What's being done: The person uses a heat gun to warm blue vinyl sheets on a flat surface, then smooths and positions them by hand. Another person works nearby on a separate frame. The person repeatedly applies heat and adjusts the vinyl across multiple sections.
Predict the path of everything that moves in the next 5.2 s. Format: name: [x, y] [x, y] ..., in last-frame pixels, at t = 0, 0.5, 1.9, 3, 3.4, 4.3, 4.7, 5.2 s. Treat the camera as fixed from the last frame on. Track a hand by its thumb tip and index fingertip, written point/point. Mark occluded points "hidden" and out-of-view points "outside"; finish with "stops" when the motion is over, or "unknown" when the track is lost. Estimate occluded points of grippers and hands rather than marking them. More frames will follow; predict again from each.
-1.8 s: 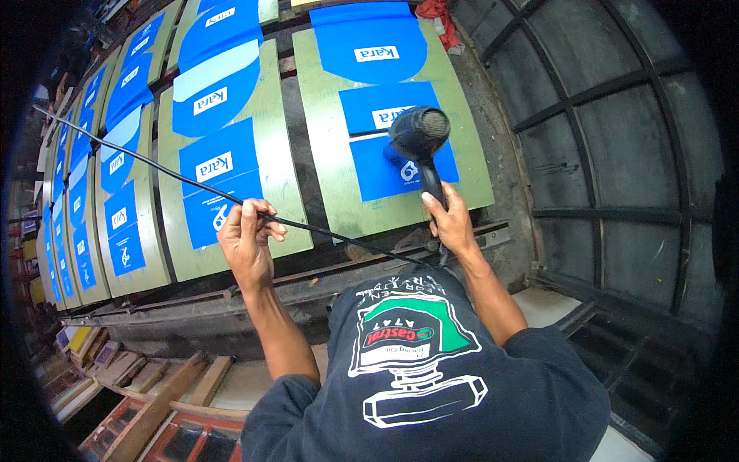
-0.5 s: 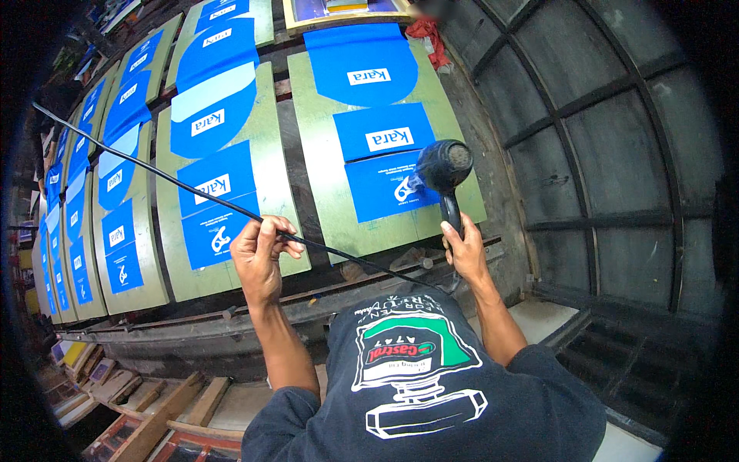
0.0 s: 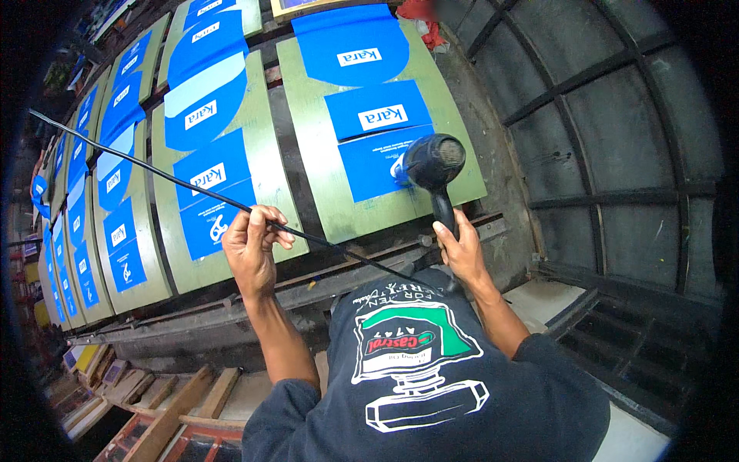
black hair dryer: [434, 169] [442, 151] [176, 85] [209, 74] [192, 80] [180, 87] [191, 86] [200, 89]
black power cord: [256, 214] [244, 253] [119, 299] [118, 290] [115, 295] [117, 295] [122, 290] [122, 286]
left hand: [254, 212]/[272, 215] [241, 251]/[258, 250] [122, 303]/[132, 309] [119, 292]/[129, 298] [117, 298]/[127, 304] [117, 295]/[127, 302] [121, 292]/[131, 299] [120, 285]/[130, 290]
right hand: [435, 223]/[437, 211] [444, 204]/[444, 205] [182, 116]/[195, 118] [213, 108]/[226, 110] [198, 110]/[211, 114] [186, 118]/[200, 118] [197, 118]/[211, 119] [205, 118]/[219, 119]

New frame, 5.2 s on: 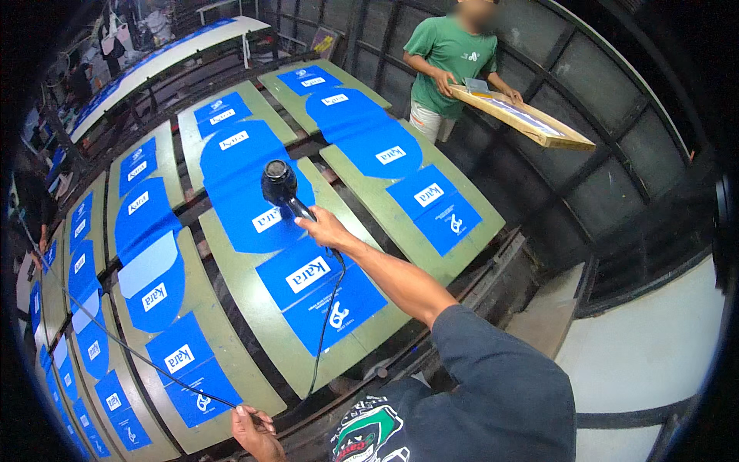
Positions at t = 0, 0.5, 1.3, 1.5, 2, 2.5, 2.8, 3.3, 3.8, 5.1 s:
black hair dryer: [281, 188] [291, 171] [296, 247] [299, 256] [348, 243] [314, 265] [294, 256] [302, 259] [313, 264] [339, 250]
right hand: [295, 216]/[303, 218] [304, 202]/[311, 209] [324, 290]/[327, 287] [324, 298]/[326, 295] [363, 285]/[365, 285] [339, 307]/[341, 305] [318, 297]/[323, 292] [327, 302]/[331, 294] [338, 303]/[341, 298] [358, 293]/[361, 291]

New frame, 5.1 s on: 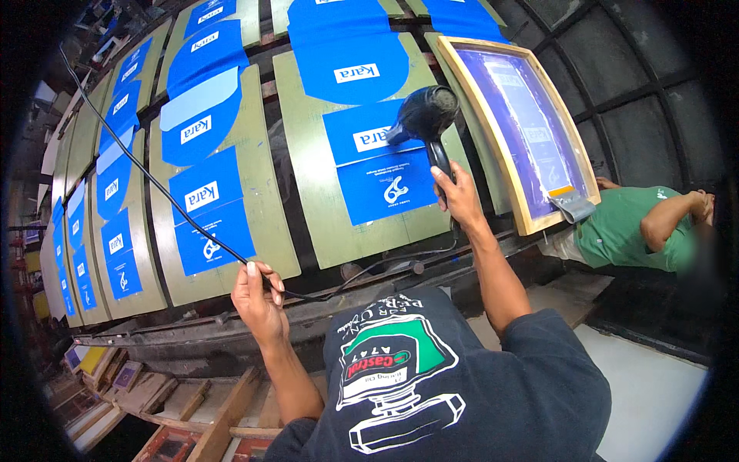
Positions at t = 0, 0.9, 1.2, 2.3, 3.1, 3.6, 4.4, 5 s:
black hair dryer: [427, 119] [424, 103] [385, 106] [402, 145] [416, 152] [436, 161] [438, 165] [429, 175]
right hand: [433, 170]/[433, 170] [427, 149]/[429, 152] [399, 155]/[398, 155] [415, 201]/[418, 193] [424, 209]/[424, 202] [441, 217]/[442, 209] [441, 221]/[441, 213] [436, 233]/[436, 223]

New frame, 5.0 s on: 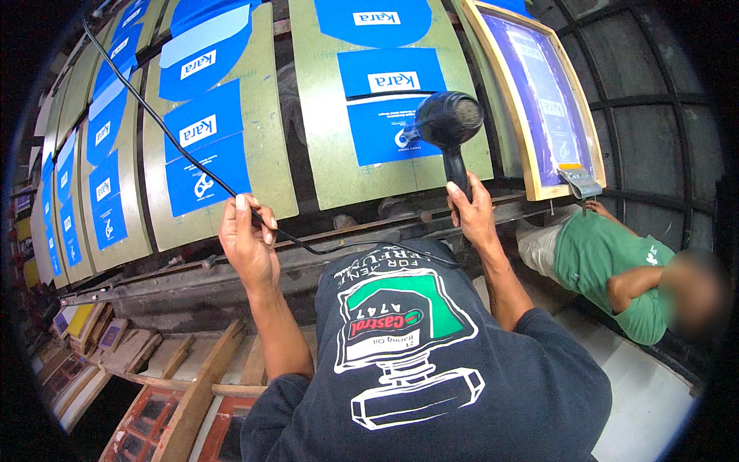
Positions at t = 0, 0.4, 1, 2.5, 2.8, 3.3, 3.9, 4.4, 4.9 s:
black hair dryer: [448, 125] [449, 137] [459, 116] [169, 41] [173, 45] [199, 35] [198, 23] [167, 49] [174, 37]
black power cord: [236, 196] [230, 204] [174, 231] [111, 260] [110, 263] [111, 260] [109, 261] [111, 262] [68, 273]
left hand: [236, 198]/[254, 203] [231, 206]/[249, 208] [173, 237]/[186, 237] [116, 272]/[123, 274] [114, 271]/[121, 273] [112, 266]/[120, 268] [110, 267]/[117, 268] [112, 267]/[120, 269] [63, 275]/[74, 291]
right hand: [449, 184]/[449, 175] [454, 196]/[453, 187] [460, 168]/[458, 169] [176, 71]/[189, 73] [180, 78]/[194, 80] [200, 70]/[217, 72] [201, 52]/[214, 58] [175, 80]/[189, 84] [179, 68]/[194, 72]

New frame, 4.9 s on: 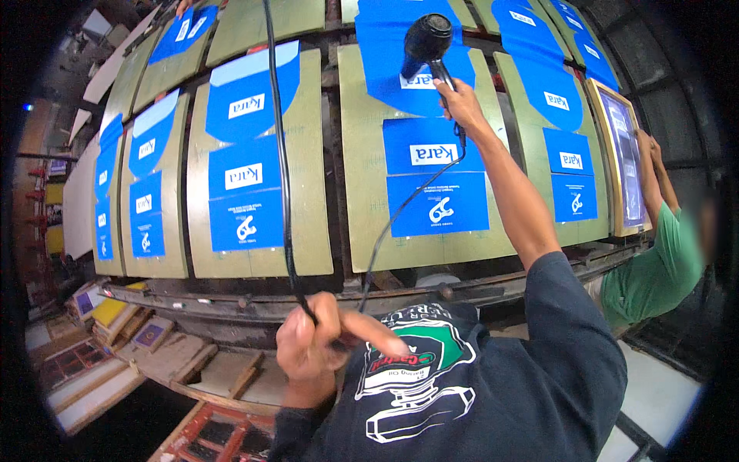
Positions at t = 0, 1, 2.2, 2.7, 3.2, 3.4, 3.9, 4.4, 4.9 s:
black hair dryer: [427, 44] [439, 45] [464, 48] [481, 104] [446, 128] [478, 131] [497, 156] [448, 143] [448, 148]
black power cord: [303, 303] [192, 303] [257, 250] [268, 260] [290, 260] [292, 262] [290, 260] stops
left hand: [291, 307]/[323, 335] [189, 317]/[213, 334] [255, 255]/[265, 244] [265, 269]/[280, 268] [286, 267]/[303, 267] [288, 267]/[304, 268] unknown
right hand: [432, 81]/[437, 91] [442, 80]/[447, 90] [466, 82]/[468, 93] [483, 150]/[482, 159] [450, 180]/[454, 178] [476, 180]/[476, 182] [490, 205]/[489, 209] [450, 198]/[451, 191] [455, 205]/[456, 197]

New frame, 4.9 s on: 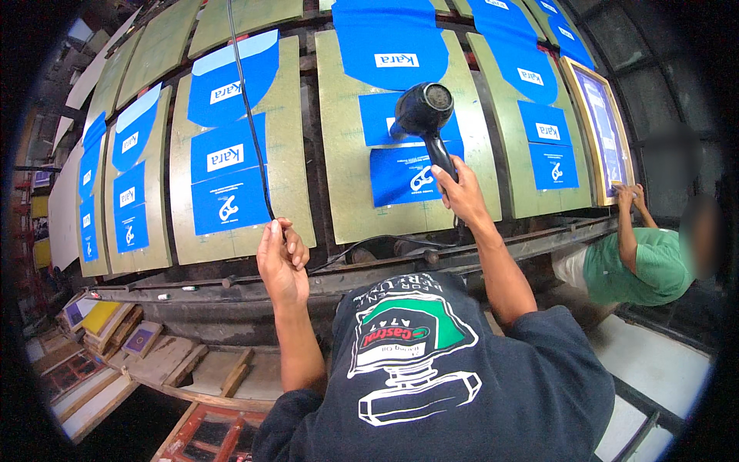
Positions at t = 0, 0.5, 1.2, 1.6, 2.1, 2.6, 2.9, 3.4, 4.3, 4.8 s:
black hair dryer: [424, 115] [425, 104] [441, 113] [442, 102] [465, 116] [452, 95] [523, 145] [476, 181] [463, 184] [465, 167]
left hand: [269, 224]/[287, 221] [269, 225]/[287, 222] [274, 222]/[291, 219] [272, 222]/[288, 219] [276, 222]/[292, 219] [272, 225]/[290, 222] [276, 237]/[293, 237] [277, 231]/[291, 231] [279, 229]/[295, 228] [274, 230]/[289, 227]
right hand: [433, 169]/[435, 163] [432, 155]/[434, 153] [447, 164]/[449, 165] [444, 150]/[446, 148] [465, 161]/[466, 161] [454, 145]/[452, 146] [514, 204]/[509, 198] [473, 233]/[469, 232] [465, 238]/[466, 229] [462, 222]/[460, 216]

